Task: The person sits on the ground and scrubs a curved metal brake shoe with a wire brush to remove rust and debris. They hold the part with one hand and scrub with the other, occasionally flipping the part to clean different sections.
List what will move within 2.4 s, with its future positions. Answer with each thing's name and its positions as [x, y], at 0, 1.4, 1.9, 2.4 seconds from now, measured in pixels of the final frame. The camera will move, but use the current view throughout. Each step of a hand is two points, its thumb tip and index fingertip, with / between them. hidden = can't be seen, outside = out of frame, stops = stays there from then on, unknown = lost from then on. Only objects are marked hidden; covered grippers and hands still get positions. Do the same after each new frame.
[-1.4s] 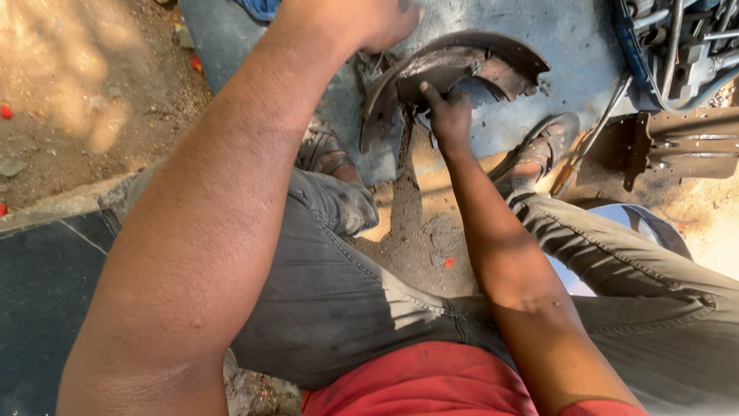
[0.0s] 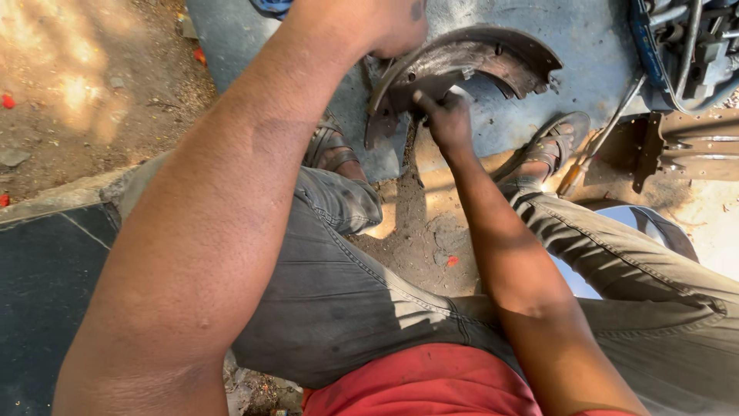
left hand: [398, 20]/[389, 29] [405, 22]/[398, 25] [405, 22]/[400, 27] [408, 26]/[407, 25]
right hand: [414, 97]/[414, 96] [398, 115]/[399, 114] [394, 120]/[399, 120] [391, 123]/[397, 122]

